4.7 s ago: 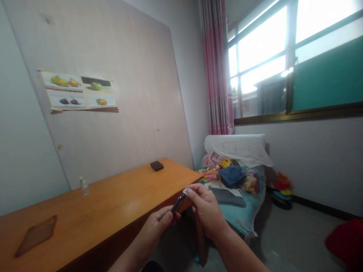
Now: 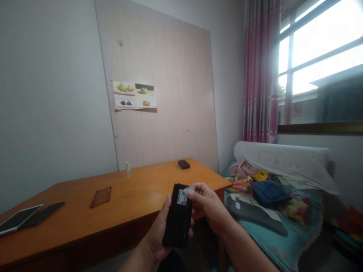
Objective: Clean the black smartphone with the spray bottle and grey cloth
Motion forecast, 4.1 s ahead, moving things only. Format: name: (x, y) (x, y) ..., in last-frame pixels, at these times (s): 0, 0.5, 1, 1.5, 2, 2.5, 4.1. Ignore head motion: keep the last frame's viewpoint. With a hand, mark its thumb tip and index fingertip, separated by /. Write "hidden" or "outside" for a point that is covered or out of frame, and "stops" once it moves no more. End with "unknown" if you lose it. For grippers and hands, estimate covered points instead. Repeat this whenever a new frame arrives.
small grey cloth: (189, 191) (183, 203) (178, 210) (174, 212) (181, 193) (184, 192) (183, 195)
right hand: (190, 195)/(191, 193) (184, 201)/(183, 197) (180, 205)/(181, 195) (179, 202)/(194, 181) (182, 191)/(199, 172) (183, 193)/(188, 184) (182, 195)/(187, 184)

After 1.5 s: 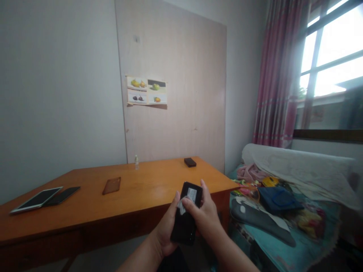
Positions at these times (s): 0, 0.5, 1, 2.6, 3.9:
black smartphone with white label: (187, 214) (186, 216) (181, 215) (181, 213) (178, 207)
small grey cloth: (181, 206) (189, 189) (192, 188) (191, 191) (178, 212)
left hand: (180, 195)/(199, 206) (179, 196)/(199, 209) (175, 195)/(195, 206) (173, 192)/(196, 204) (172, 190)/(189, 197)
right hand: (187, 198)/(202, 179) (190, 187)/(208, 170) (192, 189)/(196, 181) (190, 191)/(195, 181) (186, 218)/(171, 204)

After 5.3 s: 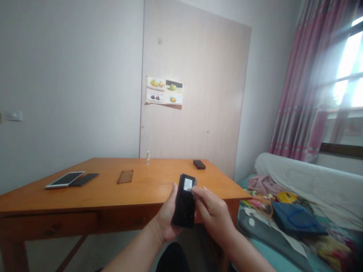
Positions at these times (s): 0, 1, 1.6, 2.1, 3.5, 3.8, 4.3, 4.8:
black smartphone with white label: (185, 201) (190, 200) (191, 207) (194, 203) (192, 209) (194, 209) (194, 202) (192, 210)
small grey cloth: (193, 193) (214, 220) (215, 208) hidden hidden hidden hidden hidden
left hand: (178, 185)/(197, 194) (180, 212)/(167, 174) (186, 225)/(184, 197) (193, 212)/(188, 198) (198, 218)/(191, 204) (197, 217)/(189, 201) (194, 214)/(185, 197) (194, 219)/(189, 203)
right hand: (200, 200)/(191, 192) (205, 205)/(209, 213) (213, 199)/(214, 203) (202, 215)/(192, 203) (204, 209)/(194, 195) (209, 206)/(200, 193) (203, 224)/(191, 208) (203, 215)/(191, 200)

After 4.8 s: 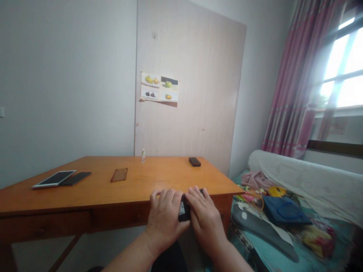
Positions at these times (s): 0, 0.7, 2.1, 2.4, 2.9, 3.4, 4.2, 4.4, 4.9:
black smartphone with white label: (186, 206) (183, 203) (190, 205) (192, 208) (192, 211) (192, 213) (190, 208) (188, 205) (186, 206)
small grey cloth: hidden hidden (203, 190) (204, 193) hidden hidden hidden (196, 193) (194, 190)
left hand: (188, 214)/(183, 199) (186, 213)/(178, 196) (187, 217)/(181, 197) (187, 219)/(183, 199) (184, 221)/(188, 201) (185, 225)/(189, 202) (187, 221)/(185, 199) (190, 216)/(183, 197) (188, 215)/(181, 199)
right hand: (196, 210)/(185, 197) (194, 211)/(183, 197) (206, 193)/(201, 186) (207, 194)/(201, 190) (205, 199)/(201, 201) (203, 202)/(197, 202) (206, 197)/(202, 194) (203, 196)/(200, 194) (196, 197)/(192, 193)

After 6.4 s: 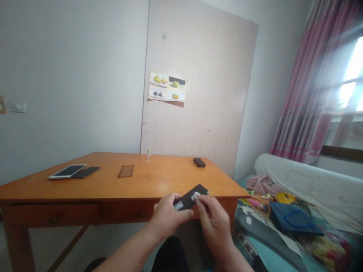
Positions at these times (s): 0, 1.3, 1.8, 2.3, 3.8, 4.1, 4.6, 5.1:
black smartphone with white label: (189, 199) (188, 202) (189, 205) (189, 208) (162, 175) (157, 170) stops
small grey cloth: (196, 196) (201, 195) (200, 195) (186, 202) (184, 171) (185, 175) (182, 177) (166, 168)
left hand: (191, 212)/(184, 202) (185, 214)/(182, 197) (186, 215)/(182, 199) (186, 217)/(183, 202) (161, 182)/(157, 174) (156, 176)/(152, 170) (159, 174)/(153, 170) (160, 175)/(154, 172)
right hand: (201, 204)/(198, 198) (202, 203)/(199, 204) (202, 204)/(198, 201) (193, 206)/(189, 204) (184, 172)/(184, 175) (185, 175)/(185, 178) (182, 178)/(182, 182) (169, 168)/(168, 170)

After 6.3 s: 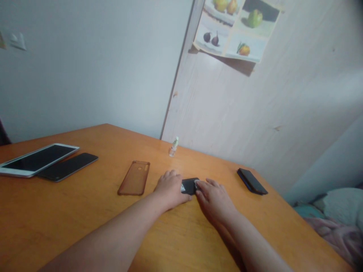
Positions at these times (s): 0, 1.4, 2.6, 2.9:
small grey cloth: (196, 183) (178, 189) (181, 183) (196, 179)
left hand: (191, 199)/(182, 185) (180, 200)/(178, 184) stops
right hand: (199, 193)/(196, 184) (185, 201)/(180, 191) (187, 191)/(182, 182) (192, 186)/(189, 178)

